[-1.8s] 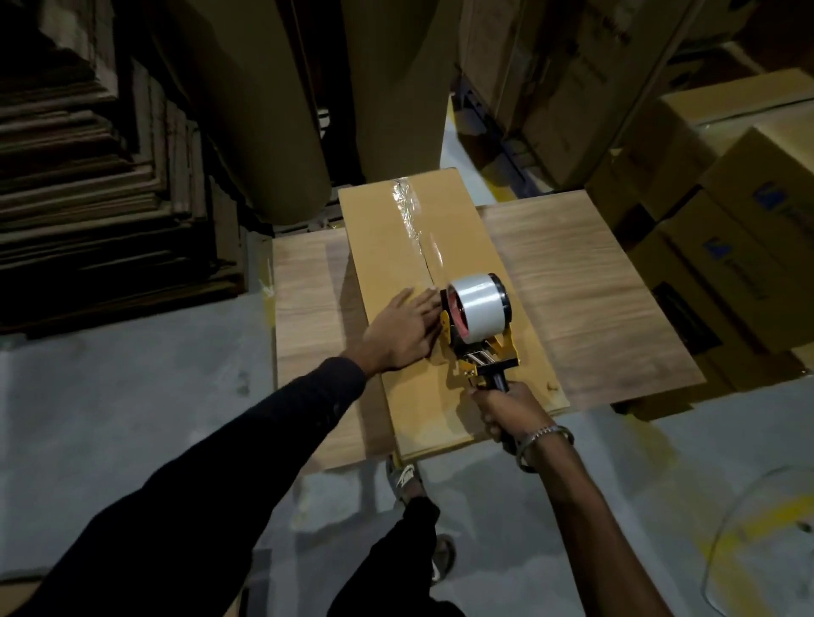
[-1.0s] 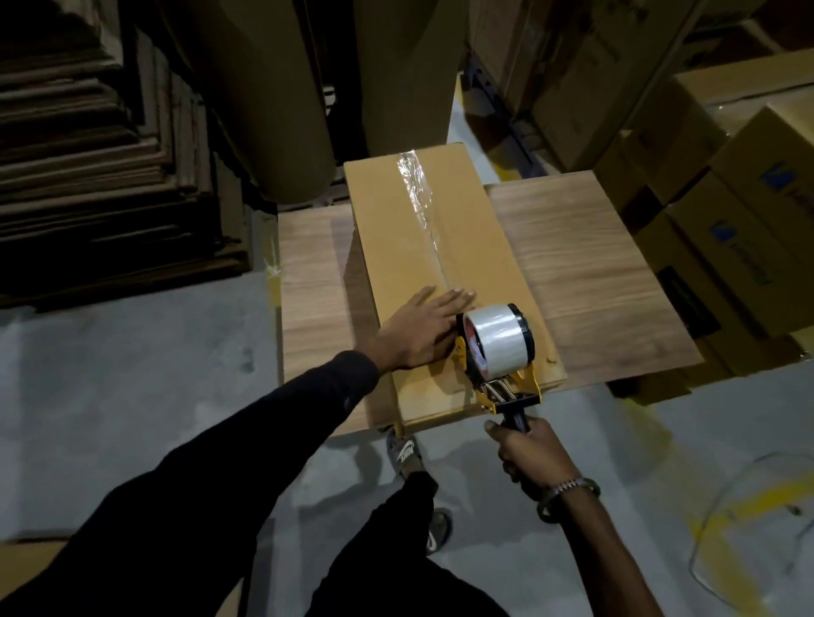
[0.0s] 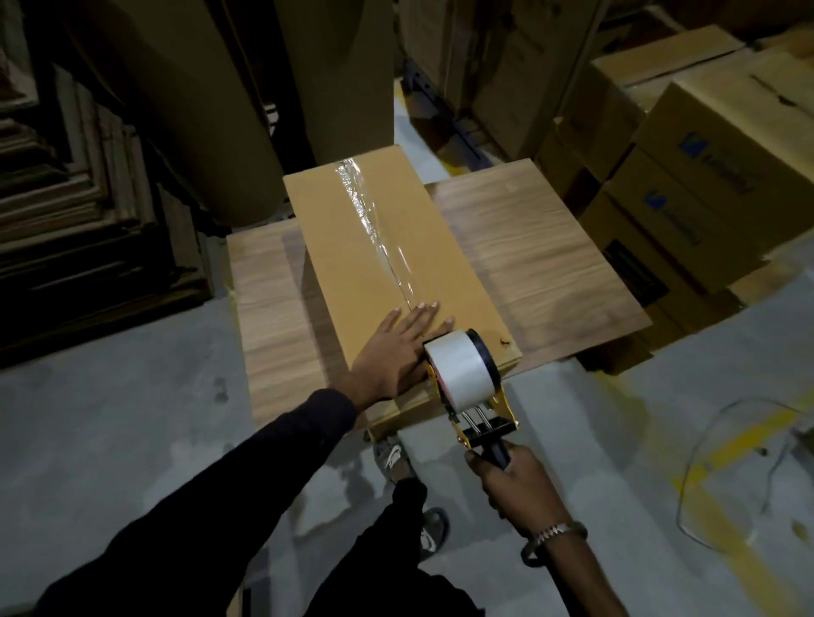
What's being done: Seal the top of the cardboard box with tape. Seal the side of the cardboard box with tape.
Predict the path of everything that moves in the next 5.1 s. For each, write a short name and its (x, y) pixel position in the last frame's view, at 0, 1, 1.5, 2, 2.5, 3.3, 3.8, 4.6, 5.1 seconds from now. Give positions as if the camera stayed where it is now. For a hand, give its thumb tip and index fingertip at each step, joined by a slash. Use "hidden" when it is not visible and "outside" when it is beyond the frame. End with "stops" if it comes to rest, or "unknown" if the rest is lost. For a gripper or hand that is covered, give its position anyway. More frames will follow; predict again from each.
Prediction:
brown cardboard box: (394, 274) (394, 274) (394, 274) (394, 274) (394, 274) (394, 285) (362, 252) (346, 229) (371, 213)
yellow and black tape dispenser with tape roll: (471, 394) (499, 438) (492, 422) (478, 474) (551, 433) (548, 325) (531, 210) (530, 121) (548, 125)
left hand: (437, 365)/(448, 316) (454, 371)/(450, 316) (448, 362)/(448, 317) (456, 363)/(450, 313) (455, 396)/(463, 355) (382, 315)/(369, 279) (424, 307)/(390, 271) (467, 228)/(458, 231) (500, 136)/(512, 153)
right hand: (467, 455)/(489, 475) (478, 504)/(506, 516) (470, 503)/(498, 510) (466, 542)/(470, 562) (511, 504)/(534, 516) (480, 345)/(504, 374) (490, 257)/(508, 264) (503, 156)/(505, 172) (530, 165)/(534, 180)

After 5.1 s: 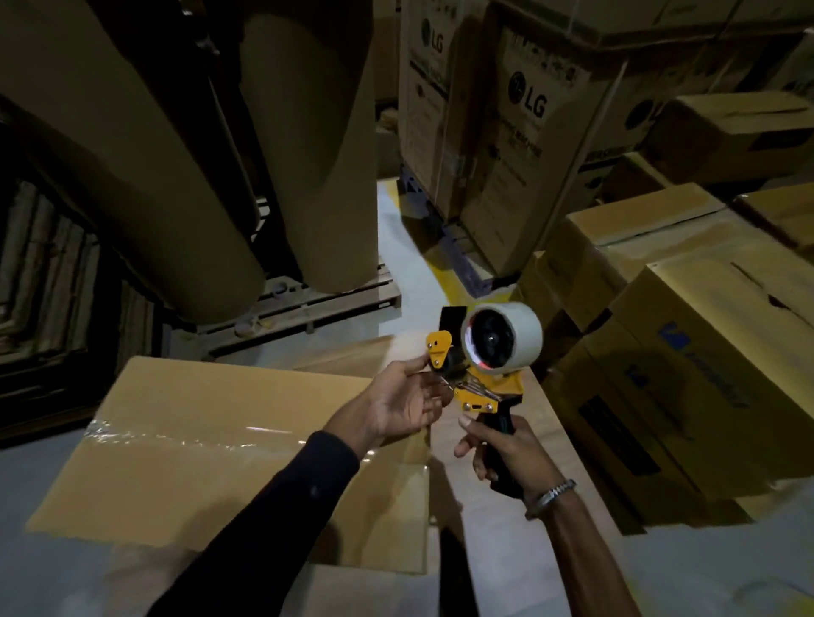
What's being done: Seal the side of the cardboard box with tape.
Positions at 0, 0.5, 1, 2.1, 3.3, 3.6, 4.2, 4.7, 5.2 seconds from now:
brown cardboard box: (248, 455) (248, 455) (248, 455) (248, 455) (248, 455) (248, 455) (248, 455) (264, 454) (256, 485)
yellow and black tape dispenser with tape roll: (486, 365) (513, 365) (517, 376) (456, 365) (455, 391) (457, 395) (462, 443) (451, 441) (468, 478)
left hand: (435, 356)/(447, 382) (451, 362)/(465, 373) (460, 388)/(465, 380) (417, 371)/(423, 363) (401, 389)/(426, 384) (414, 402)/(429, 393) (415, 391)/(425, 388) (428, 391)/(419, 397) (433, 391)/(409, 406)
right hand: (460, 418)/(467, 431) (487, 423)/(499, 435) (488, 434)/(495, 451) (436, 415)/(439, 431) (416, 434)/(413, 449) (420, 438)/(416, 457) (421, 491)/(415, 522) (419, 501)/(412, 524) (439, 539)/(433, 575)

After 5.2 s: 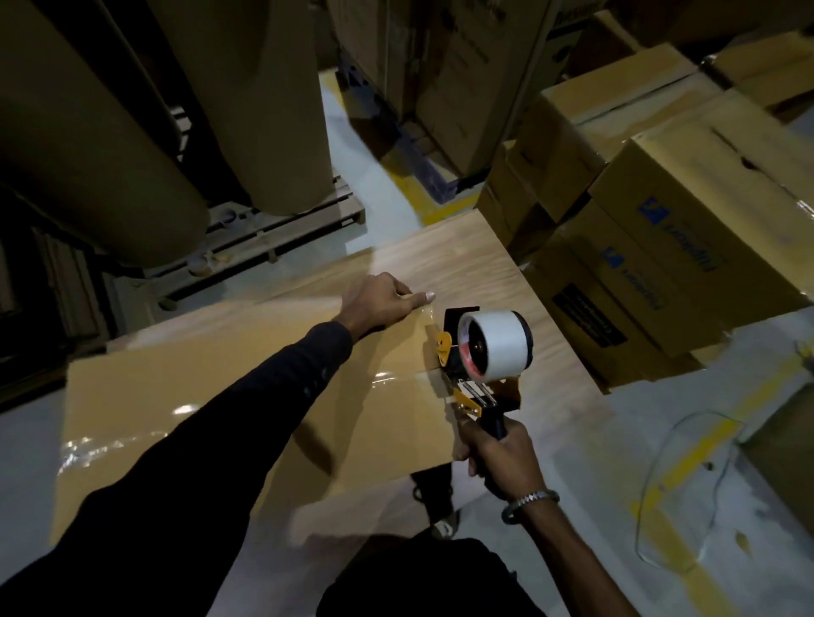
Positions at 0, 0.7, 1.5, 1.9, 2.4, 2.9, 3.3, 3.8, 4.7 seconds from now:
brown cardboard box: (273, 410) (292, 442) (302, 455) (302, 455) (302, 455) (302, 455) (302, 455) (302, 455) (316, 433)
yellow and black tape dispenser with tape roll: (485, 368) (502, 355) (525, 400) (550, 451) (548, 452) (548, 480) (519, 527) (577, 468) (542, 386)
left hand: (435, 292)/(410, 312) (442, 340)/(443, 315) (463, 377)/(459, 363) (468, 374)/(462, 372) (482, 413)/(475, 391) (492, 413)/(477, 401) (492, 413)/(477, 401) (498, 427)/(493, 387) (455, 313)/(433, 315)
right hand: (464, 424)/(465, 454) (485, 420)/(496, 444) (501, 465)/(514, 485) (523, 517)/(541, 537) (525, 518)/(540, 540) (520, 544)/(528, 572) (502, 592)/outside (535, 526)/(542, 566) (491, 433)/(503, 449)

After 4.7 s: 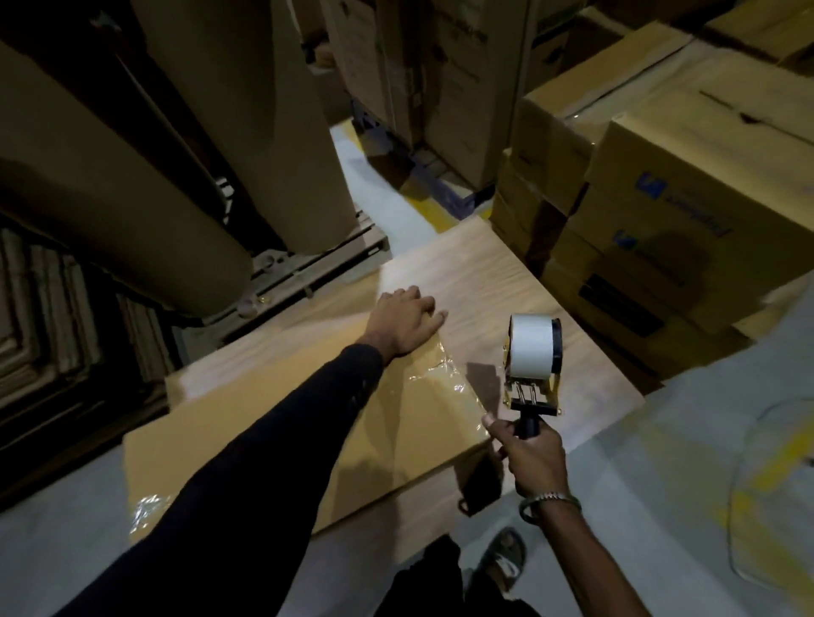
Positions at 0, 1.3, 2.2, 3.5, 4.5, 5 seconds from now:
brown cardboard box: (324, 433) (350, 482) (346, 418) (332, 428) stops
yellow and black tape dispenser with tape roll: (532, 370) (528, 312) (230, 436) (171, 457) (181, 448) (163, 473)
left hand: (444, 312)/(427, 316) (237, 601)/(190, 597) (203, 503)/(179, 492) (148, 489)/(163, 471) (181, 465)/(186, 460) (178, 471)/(182, 460)
right hand: (484, 421)/(501, 437) (501, 377)/(522, 383) (221, 507)/(243, 516) (168, 524)/(180, 530) (189, 514)/(213, 524) (161, 542)/(202, 542)

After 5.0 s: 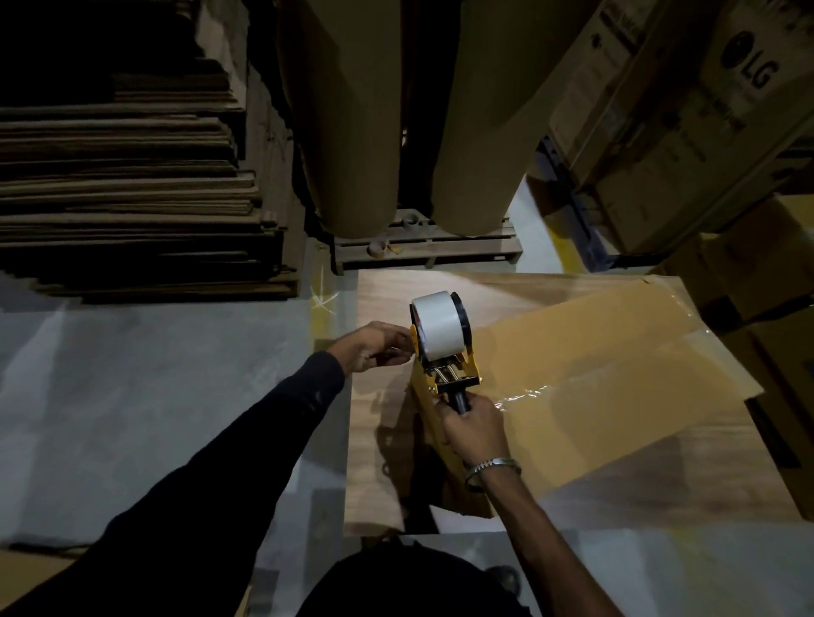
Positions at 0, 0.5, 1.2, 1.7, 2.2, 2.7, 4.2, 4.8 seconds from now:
yellow and black tape dispenser with tape roll: (444, 346) (454, 345) (449, 343) (449, 348) (469, 376) (484, 376) (509, 475) (525, 502)
left hand: (405, 351)/(414, 344) (409, 352)/(416, 344) (415, 351)/(424, 353) (413, 349)/(420, 350) (423, 347)/(427, 339) (431, 366)/(444, 338) (454, 417)/(439, 375) (462, 465)/(457, 416)
right hand: (431, 399)/(444, 418) (438, 400)/(447, 420) (438, 397)/(448, 418) (433, 404)/(441, 416) (444, 435)/(458, 436) (461, 433)/(461, 436) (492, 547)/(505, 561) (510, 577)/(525, 602)

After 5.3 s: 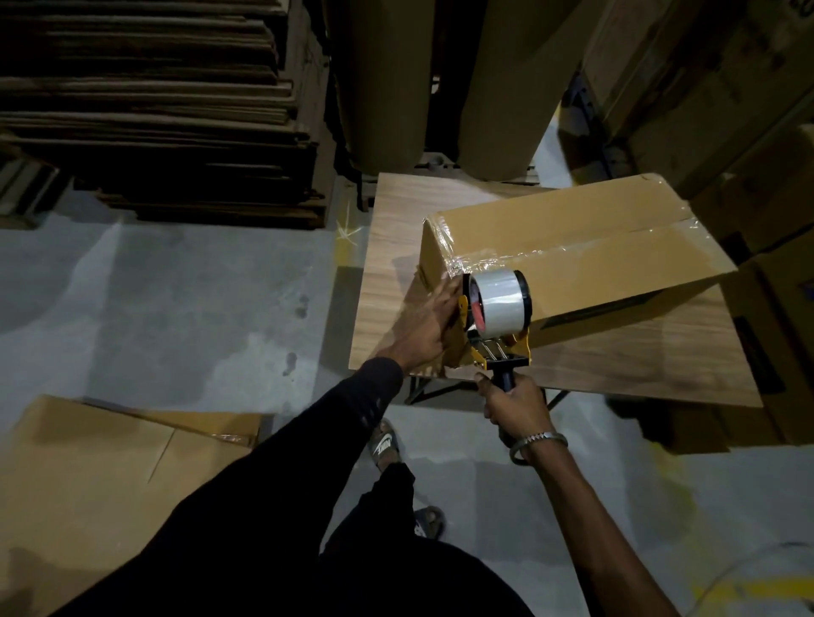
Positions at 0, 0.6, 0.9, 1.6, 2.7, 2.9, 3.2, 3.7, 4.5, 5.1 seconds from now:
brown cardboard box: (572, 257) (572, 257) (572, 257) (572, 257) (572, 257) (565, 263) (565, 263) (561, 275) (560, 263) (526, 277)
yellow and black tape dispenser with tape roll: (497, 324) (519, 356) (516, 365) (513, 380) (555, 385) (588, 330) (544, 257) (526, 265) (542, 251) (769, 295)
left hand: (458, 332)/(463, 281) (452, 317)/(463, 279) (461, 329)/(467, 287) (470, 337)/(468, 288) (496, 314)/(466, 284) (488, 303)/(454, 284) (471, 280)/(439, 267) (436, 202)/(431, 212) (522, 277)/(486, 233) (620, 262)/(589, 241)
right hand: (476, 375)/(483, 392) (491, 409)/(498, 428) (488, 418)/(494, 436) (492, 430)/(494, 450) (521, 429)/(519, 448) (557, 371)/(564, 385) (561, 320)/(573, 304) (544, 314)/(564, 288) (558, 300)/(563, 282) (750, 336)/(759, 342)

